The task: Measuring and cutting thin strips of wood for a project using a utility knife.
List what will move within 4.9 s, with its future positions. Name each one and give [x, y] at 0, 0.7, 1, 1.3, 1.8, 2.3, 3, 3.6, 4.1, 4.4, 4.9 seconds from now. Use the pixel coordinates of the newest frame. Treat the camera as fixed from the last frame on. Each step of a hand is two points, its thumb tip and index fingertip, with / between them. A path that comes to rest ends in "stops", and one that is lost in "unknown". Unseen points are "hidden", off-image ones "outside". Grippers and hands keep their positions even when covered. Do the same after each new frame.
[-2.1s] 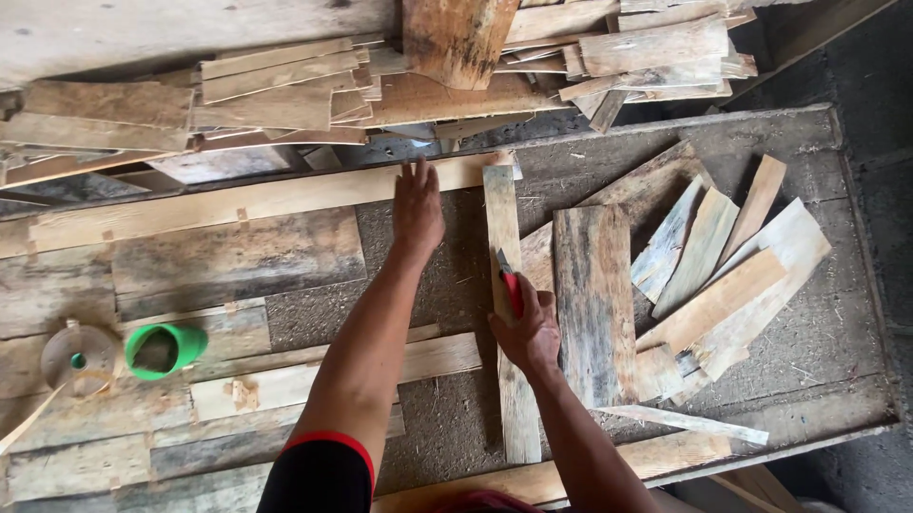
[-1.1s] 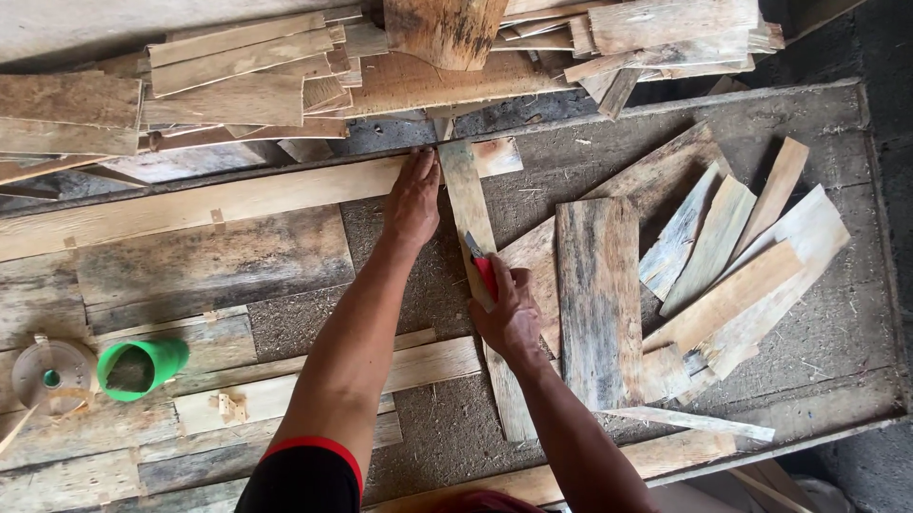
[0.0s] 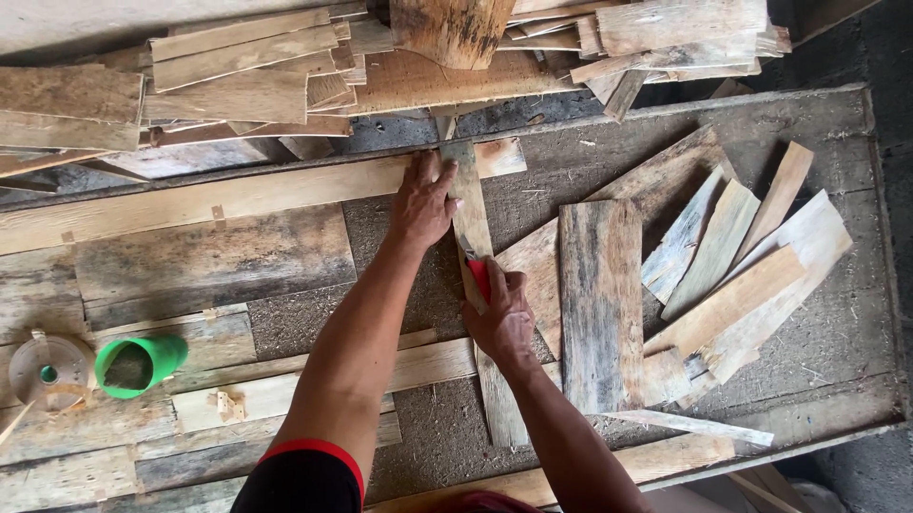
red utility knife: [476, 271] [473, 269] [472, 269] [471, 271] [472, 272] [479, 288] [478, 178] [473, 165] [474, 179] [477, 199] [482, 181]
left hand: [461, 202]/[452, 156] [464, 208]/[453, 158] [464, 210]/[452, 159] [464, 211]/[452, 158] [464, 211]/[452, 158] [463, 211]/[452, 156] [452, 216]/[463, 158] [444, 198]/[461, 143] [443, 202]/[462, 153] [447, 201]/[464, 152] [438, 209]/[463, 154]
right hand: [466, 307]/[492, 256] [466, 307]/[490, 256] [464, 307]/[489, 258] [463, 309]/[488, 258] [463, 306]/[487, 259] [471, 300]/[496, 266] [492, 200]/[484, 169] [491, 186]/[485, 162] [495, 202]/[483, 177] [497, 221]/[485, 197] [494, 193]/[490, 176]

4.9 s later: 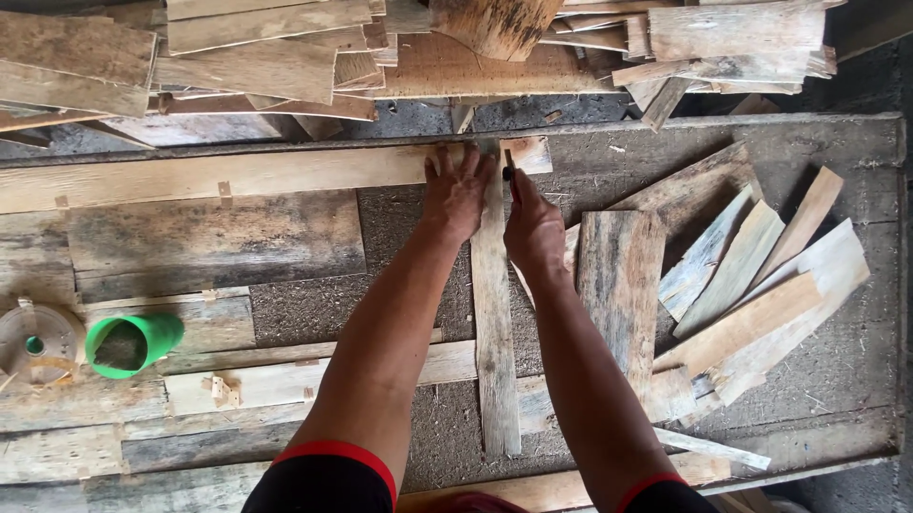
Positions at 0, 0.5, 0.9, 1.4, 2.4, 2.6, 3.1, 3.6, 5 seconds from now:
red utility knife: [511, 180] [504, 159] [503, 165] [506, 174] [512, 203] [514, 174] [501, 155] [503, 175] [502, 152]
right hand: [522, 194]/[518, 176] [515, 179]/[514, 157] [514, 177]/[511, 155] [528, 191]/[511, 171] [521, 208]/[510, 199] [524, 188]/[521, 171] [512, 172]/[510, 151] [522, 192]/[509, 174] [514, 164]/[505, 149]

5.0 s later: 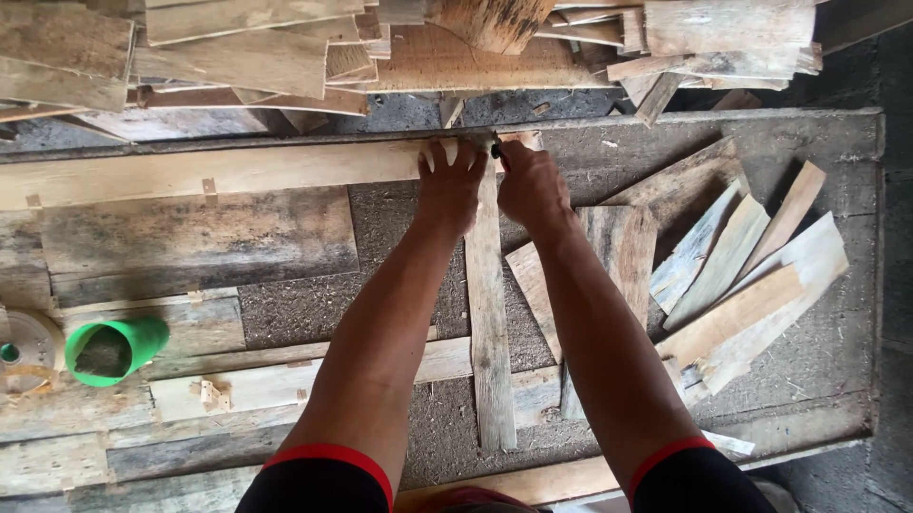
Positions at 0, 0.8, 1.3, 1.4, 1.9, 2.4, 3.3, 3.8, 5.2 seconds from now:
red utility knife: [499, 152] [504, 207] [498, 164] [498, 161] [496, 155] [498, 204] [493, 154] [496, 177] [618, 285]
long narrow grey wood strip: [486, 292] [486, 299] [486, 296] [487, 295] [485, 295] [484, 300] [485, 294] [483, 297] [569, 309]
left hand: [464, 201]/[484, 148] [456, 200]/[480, 154] [464, 203]/[485, 142] [464, 204]/[484, 143] [469, 202]/[483, 149] [448, 199]/[483, 150] [465, 204]/[482, 142] [467, 208]/[482, 150] [471, 195]/[453, 148]
right hand: [512, 165]/[503, 150] [515, 214]/[504, 201] [511, 178]/[506, 157] [511, 180]/[507, 156] [515, 182]/[503, 157] [516, 216]/[506, 204] [510, 177]/[506, 155] [515, 195]/[503, 174] [565, 296]/[588, 286]

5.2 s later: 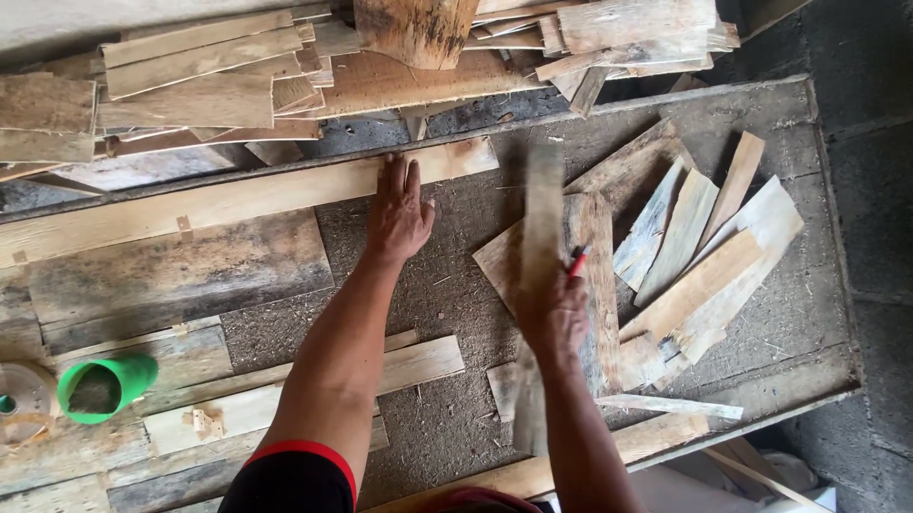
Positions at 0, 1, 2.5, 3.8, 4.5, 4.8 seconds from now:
red utility knife: [576, 265] [597, 279] stops
long narrow grey wood strip: [538, 296] [562, 272] stops
right hand: [532, 285]/[555, 273] [458, 151]/[495, 131] [442, 152]/[484, 141] [451, 154]/[491, 144] [497, 117]/[476, 147] [489, 115]/[473, 149]

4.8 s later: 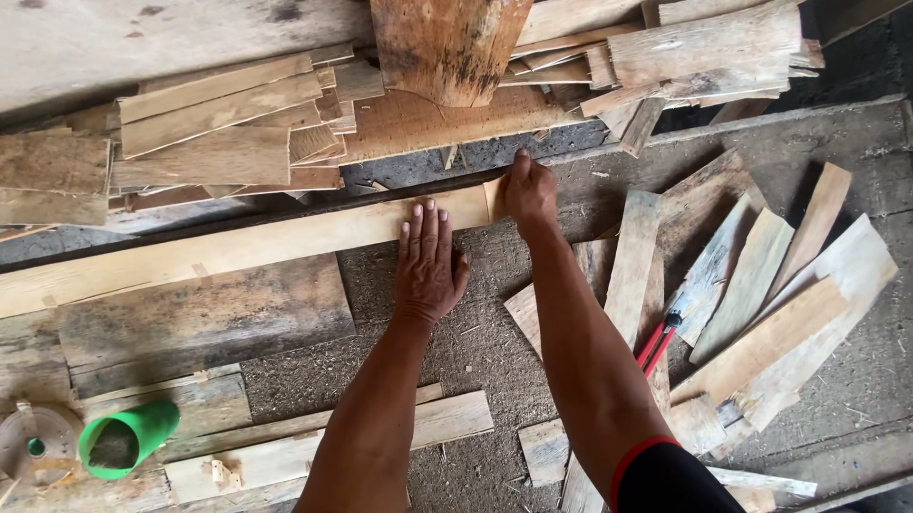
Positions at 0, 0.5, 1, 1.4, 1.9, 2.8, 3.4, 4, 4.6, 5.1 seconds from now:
red utility knife: [658, 343] [658, 343] [658, 343] [658, 343] [658, 343] [659, 333] [551, 277] [483, 213] [487, 241] [496, 244]
small square wood offcut: [496, 198] [506, 188] [503, 185] [495, 189] [526, 284] [538, 364] stops
right hand: [528, 149]/[509, 185] [497, 190]/[510, 192] [489, 193]/[512, 192] [491, 184]/[496, 196] [522, 266]/[534, 262] [639, 337]/[672, 338] [542, 298]/[563, 269] [496, 229]/[489, 202] [506, 256]/[491, 235] [508, 258]/[497, 238]

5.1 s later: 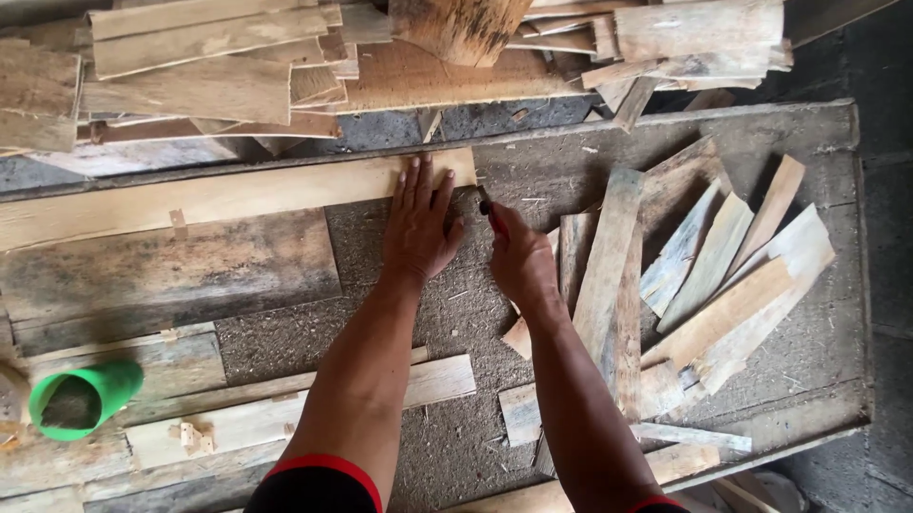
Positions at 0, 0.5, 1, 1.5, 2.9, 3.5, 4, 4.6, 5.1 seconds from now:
red utility knife: [491, 215] [484, 183] [481, 208] [576, 322] [633, 363] stops
small square wood offcut: [518, 338] [518, 338] [518, 338] [518, 338] [510, 322] [502, 307] [501, 344] outside [511, 504]
left hand: [459, 220]/[447, 173] [462, 220]/[448, 171] [462, 223]/[447, 174] [463, 219]/[441, 171] outside outside outside outside outside
right hand: [503, 229]/[492, 209] [495, 195]/[486, 177] [501, 221]/[486, 204] [568, 340]/[576, 314] [525, 376]/[544, 320] [503, 352]/[515, 293] [517, 373]/[516, 365] outside outside/[566, 512]

